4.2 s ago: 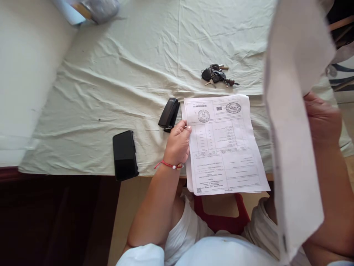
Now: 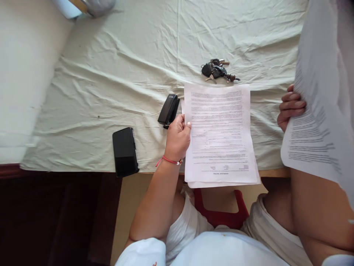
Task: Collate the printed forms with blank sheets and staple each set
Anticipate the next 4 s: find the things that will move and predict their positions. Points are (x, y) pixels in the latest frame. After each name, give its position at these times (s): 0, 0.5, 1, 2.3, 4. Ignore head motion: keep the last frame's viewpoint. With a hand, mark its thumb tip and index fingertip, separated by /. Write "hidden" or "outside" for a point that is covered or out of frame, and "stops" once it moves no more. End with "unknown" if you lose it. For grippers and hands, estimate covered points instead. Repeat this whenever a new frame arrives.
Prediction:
sheaf of white paper sheets: hidden (235, 119) (228, 126) (225, 114) (251, 116)
stack of printed forms: (219, 135) (192, 141) hidden (228, 180) (228, 180)
left hand: (195, 121)/(194, 118) (191, 120)/(192, 116) (191, 117)/(190, 115) (194, 112)/(191, 108) (203, 132)/(207, 129)

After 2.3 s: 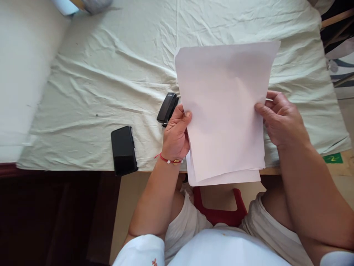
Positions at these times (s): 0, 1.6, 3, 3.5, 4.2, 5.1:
sheaf of white paper sheets: (224, 112) (249, 115) (231, 122) (244, 114) (268, 84) (271, 86)
stack of printed forms: (227, 177) (227, 177) (227, 177) (194, 138) (207, 138) (207, 138)
left hand: (193, 110)/(191, 106) (202, 131)/(206, 128) (193, 118)/(187, 130) (185, 124)/(182, 131) (202, 132)/(201, 123) (202, 126)/(203, 117)
right hand: (255, 105)/(258, 95) (259, 104)/(259, 93) (250, 112)/(249, 106) (263, 107)/(263, 99) (277, 97)/(282, 91) (282, 92)/(286, 91)

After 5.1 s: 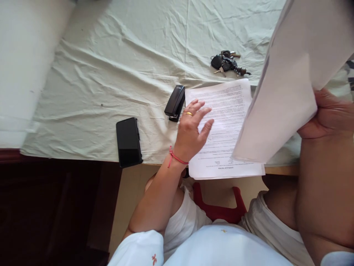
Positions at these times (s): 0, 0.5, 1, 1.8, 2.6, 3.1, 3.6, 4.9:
sheaf of white paper sheets: (290, 81) (242, 119) (238, 119) (278, 83) (264, 104) (256, 116) (234, 123) (245, 118)
stack of printed forms: (222, 130) (222, 130) (222, 130) (209, 131) (224, 130) (224, 130) (224, 130) (198, 136)
left hand: (213, 121)/(214, 112) (200, 104)/(204, 116) (201, 115)/(193, 120) (191, 121)/(189, 124) (208, 133)/(210, 127) (191, 104)/(196, 115) (194, 118)/(194, 120) (189, 124)/(194, 125)
right hand: (303, 88)/(307, 88) (263, 108)/(264, 100) (258, 110)/(258, 103) (288, 97)/(294, 89) unknown

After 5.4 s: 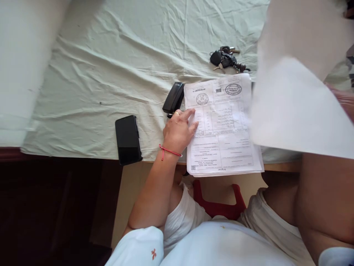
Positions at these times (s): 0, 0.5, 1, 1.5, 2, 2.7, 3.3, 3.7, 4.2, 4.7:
sheaf of white paper sheets: (301, 89) (264, 108) (233, 125) (225, 123) (222, 128) (225, 127) (254, 54) (266, 39) (248, 57) (234, 125)
left hand: (195, 123)/(195, 113) (194, 122)/(196, 114) (183, 118)/(190, 112) (186, 119)/(186, 116) (188, 121)/(187, 120) (188, 122)/(187, 120) (202, 106)/(189, 96) (209, 111)/(199, 103) (213, 125)/(208, 114) (209, 109)/(205, 102)

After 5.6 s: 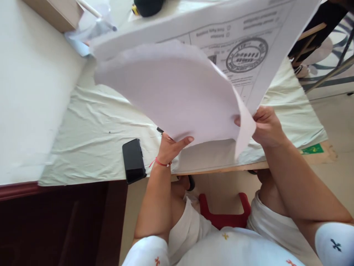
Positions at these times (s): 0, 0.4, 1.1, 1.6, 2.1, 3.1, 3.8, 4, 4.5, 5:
sheaf of white paper sheets: (199, 85) (208, 112) (209, 126) (208, 128) (214, 134) (214, 154) (221, 150) (223, 151) (221, 151) (224, 158)
left hand: (194, 137)/(190, 129) (193, 132)/(195, 125) (183, 122)/(186, 119) (180, 122)/(184, 119) (188, 127)/(190, 126) (179, 127)/(179, 121) (183, 123)/(187, 121) (181, 121)/(187, 125) (180, 126)/(177, 132) (187, 128)/(185, 134)
right hand: (233, 124)/(234, 122) (231, 121)/(230, 117) (230, 117)/(225, 116) (228, 120)/(224, 120) (228, 118)/(229, 122) (222, 130)/(222, 133) (227, 122)/(223, 122) (228, 122)/(224, 122) (228, 124)/(226, 122) (232, 116)/(232, 117)

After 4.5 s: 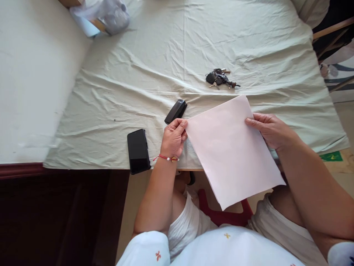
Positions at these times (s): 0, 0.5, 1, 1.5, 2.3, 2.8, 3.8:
sheaf of white paper sheets: (233, 150) (237, 158) (239, 158) (236, 152) (236, 162) (230, 151) (229, 70)
left hand: (192, 120)/(188, 126) (200, 122)/(196, 129) (200, 124)/(196, 130) (198, 120)/(195, 127) (200, 123)/(204, 120) (192, 117)/(191, 114) (207, 122)/(204, 119)
right hand: (244, 121)/(240, 120) (249, 113)/(247, 115) (250, 105)/(256, 117) (253, 100)/(261, 113) (232, 116)/(226, 114) (242, 118)/(237, 116) (263, 99)/(267, 89)

